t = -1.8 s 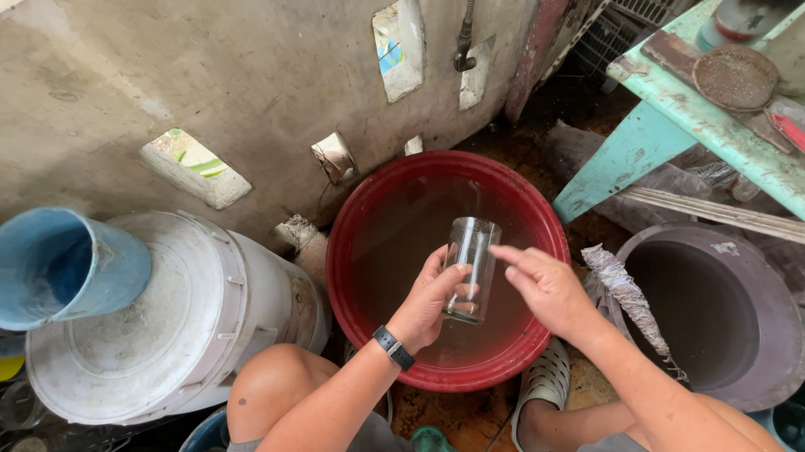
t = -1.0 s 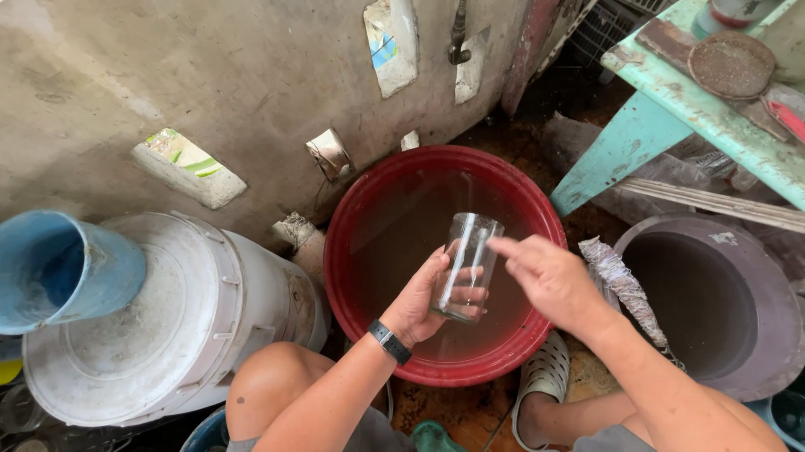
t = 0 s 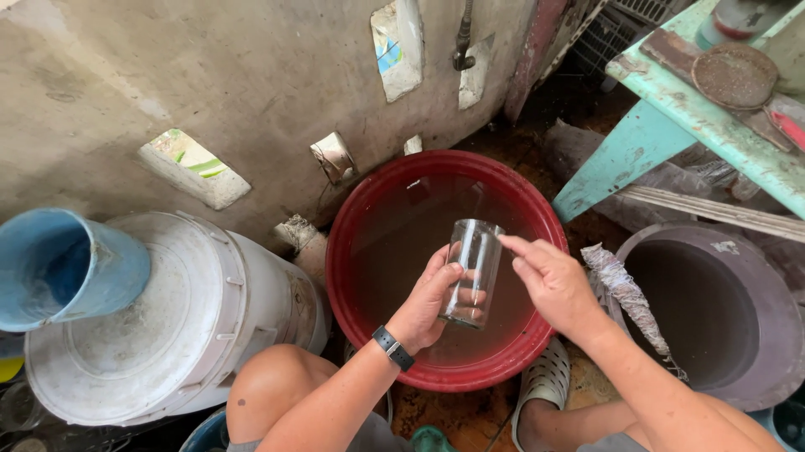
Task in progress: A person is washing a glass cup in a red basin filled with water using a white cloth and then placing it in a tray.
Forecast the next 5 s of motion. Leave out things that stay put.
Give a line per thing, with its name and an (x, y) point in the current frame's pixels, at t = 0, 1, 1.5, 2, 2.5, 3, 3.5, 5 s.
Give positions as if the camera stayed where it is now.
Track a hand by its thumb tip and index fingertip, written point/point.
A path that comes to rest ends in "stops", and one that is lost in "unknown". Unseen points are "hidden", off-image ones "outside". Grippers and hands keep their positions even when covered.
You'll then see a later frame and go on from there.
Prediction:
small metal blade: (498, 235) (492, 241) (482, 250) (494, 238) (493, 237) (486, 245) (468, 269) (508, 227)
left hand: (461, 266)/(461, 244) (473, 272)/(463, 244) (475, 274)/(460, 245) (478, 278)/(457, 245) (481, 281)/(453, 245) (487, 286)/(454, 245) (491, 292)/(454, 247) (480, 272)/(454, 245)
right hand: (517, 264)/(500, 243) (509, 267)/(492, 246) (502, 273)/(482, 255) (513, 265)/(495, 244) (511, 262)/(495, 243) (503, 270)/(486, 250) (495, 289)/(474, 275) (528, 252)/(510, 232)

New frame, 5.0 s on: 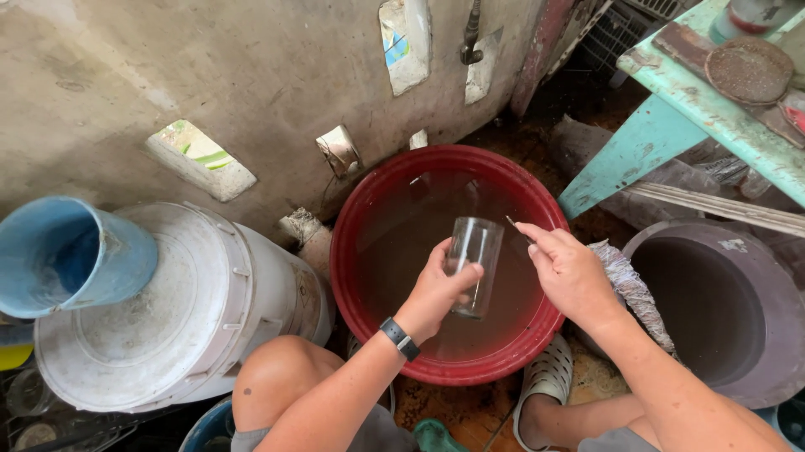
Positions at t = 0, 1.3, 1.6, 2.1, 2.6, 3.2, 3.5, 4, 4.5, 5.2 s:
small metal blade: (513, 223) (479, 269) (479, 268) (474, 281) (468, 290) (472, 289) (477, 274) (502, 231) (482, 264) (481, 266)
left hand: (484, 268)/(458, 240) (455, 244)/(460, 231) (454, 245)/(458, 232) (449, 242)/(454, 230) (452, 242)/(452, 227) (450, 249)/(453, 228) (452, 254)/(461, 235) stops
right hand: (532, 249)/(515, 228) (510, 284)/(483, 273) (510, 284)/(488, 270) (505, 293)/(474, 285) (501, 298)/(470, 290) (499, 298)/(472, 292) (506, 289)/(478, 277) (524, 255)/(505, 238) (506, 285)/(484, 272) (509, 280)/(483, 270)

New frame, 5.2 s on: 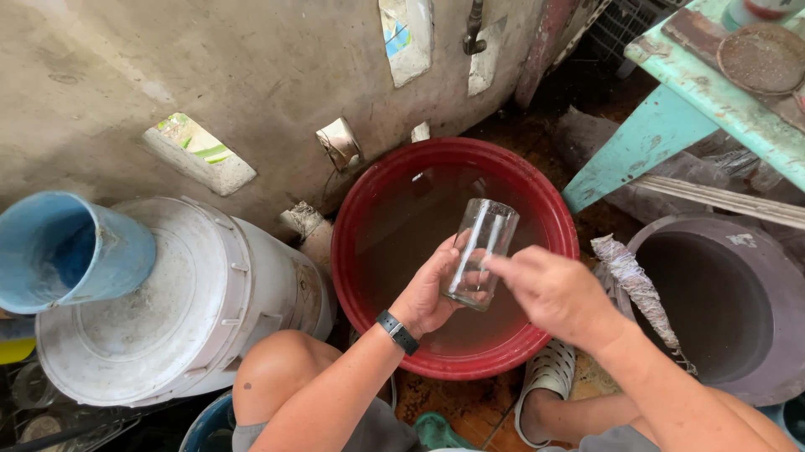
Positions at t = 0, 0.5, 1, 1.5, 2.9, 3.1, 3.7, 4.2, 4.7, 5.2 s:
clear glass cup: (481, 254) (488, 259) (487, 265) (446, 282) (439, 289) (433, 297) (442, 248) (401, 188) (401, 193) (389, 195)
small metal blade: (483, 261) (513, 222) (541, 205) (548, 212) (507, 236) (505, 232) (519, 217) (523, 212) (517, 211) (464, 247)
left hand: (460, 251)/(474, 231) (483, 278)/(477, 234) (488, 290)/(467, 239) (443, 311)/(424, 270) (452, 342)/(433, 299) (451, 328)/(441, 296) (443, 263)/(442, 212) (376, 170)/(342, 147) (348, 158)/(365, 165) (324, 164)/(353, 169)
right hand: (512, 277)/(486, 265) (538, 244)/(520, 227) (564, 233)/(551, 213) (573, 239)/(561, 222) (542, 256)/(518, 239) (541, 252)/(517, 233) (551, 240)/(529, 220) (546, 236)/(533, 220) (536, 233)/(523, 214) (482, 267)/(469, 247)

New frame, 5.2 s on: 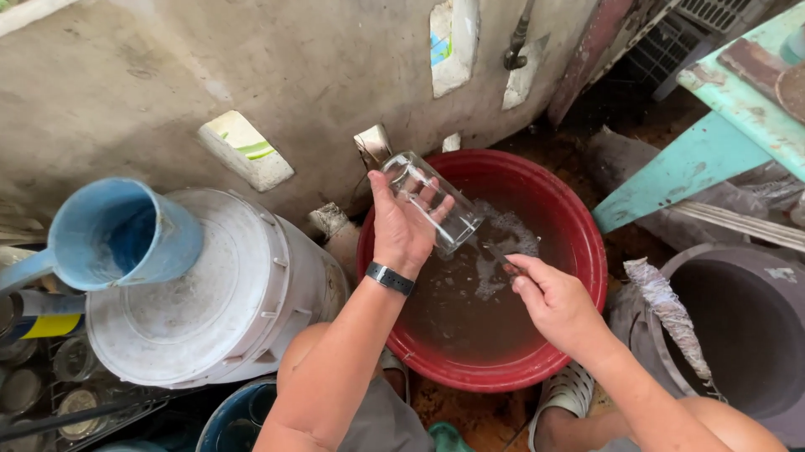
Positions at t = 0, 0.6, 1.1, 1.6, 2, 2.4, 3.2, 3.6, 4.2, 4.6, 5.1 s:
clear glass cup: (431, 202) (449, 209) (447, 210) (451, 213) (450, 211) stops
small metal blade: (502, 259) (504, 253) (498, 260) (495, 260) (488, 264) (500, 258) (498, 257) (491, 259) (488, 268) (489, 263) (484, 268)
left hand: (371, 168)/(397, 175) (408, 175)/(412, 185) (391, 183)/(414, 186) (389, 182)/(422, 180) (393, 183)/(423, 182) (396, 180)/(422, 179) (391, 181)/(424, 179) (396, 180)/(426, 183) (393, 184)/(427, 183) stops
right hand: (520, 280)/(508, 259) (519, 273)/(506, 251) (510, 279)/(497, 257) (508, 280)/(495, 258) (505, 285)/(495, 262) (511, 277)/(498, 258) (512, 281)/(503, 258) (509, 284)/(499, 262) (501, 289)/(490, 266) (506, 285)/(495, 264) (501, 290)/(489, 274)

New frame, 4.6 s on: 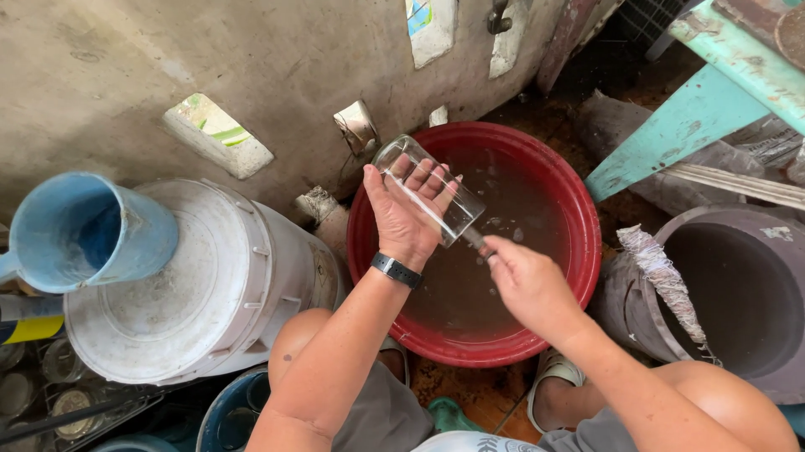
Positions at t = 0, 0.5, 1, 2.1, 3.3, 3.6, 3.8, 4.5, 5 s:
small metal blade: (475, 240) (471, 246) (480, 237) (487, 231) (490, 227) (494, 226) (495, 228) (483, 240) (497, 229)
left hand: (365, 165)/(404, 161) (365, 164)/(405, 158) (371, 160)/(410, 158) (367, 164)/(406, 157) (381, 167)/(411, 166) (383, 166)/(411, 168) stops
right hand: (493, 262)/(482, 241) (488, 267)/(476, 252) (498, 261)/(488, 240) (505, 257)/(495, 232) (507, 251)/(498, 227) (509, 251)/(501, 226) (510, 251)/(502, 226) (498, 261)/(490, 238) (513, 252)/(504, 231)

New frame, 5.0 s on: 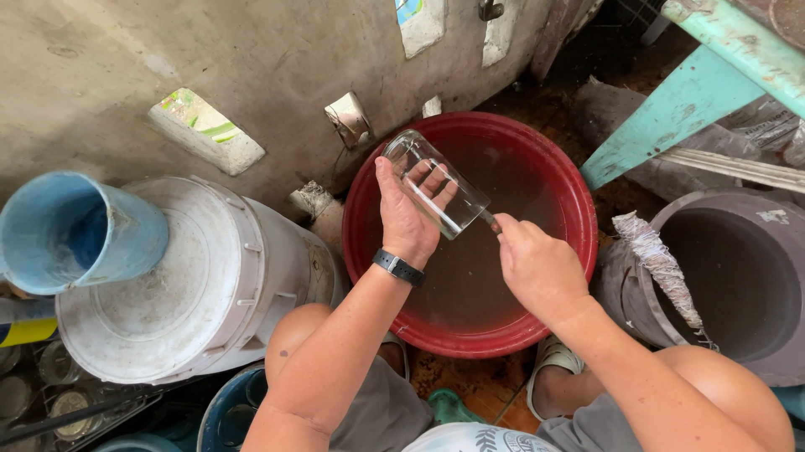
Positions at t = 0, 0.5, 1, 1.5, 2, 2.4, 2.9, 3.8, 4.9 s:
small metal blade: (489, 220) (481, 231) (477, 238) (474, 236) (479, 230) (488, 218) (487, 213) (510, 225) outside
left hand: (377, 158)/(402, 164) (376, 158)/(403, 165) (378, 158)/(404, 161) (375, 159)/(405, 161) (366, 165)/(401, 156) (366, 164)/(400, 156) (364, 160)/(395, 157) (418, 160)/(401, 120) (481, 205)/(424, 140)
right hand: (506, 242)/(497, 221) (498, 248)/(486, 236) (494, 256)/(484, 241) (489, 257)/(478, 238) (497, 249)/(484, 236) (505, 242)/(496, 220) (507, 240)/(500, 214) (531, 246)/(523, 231) outside

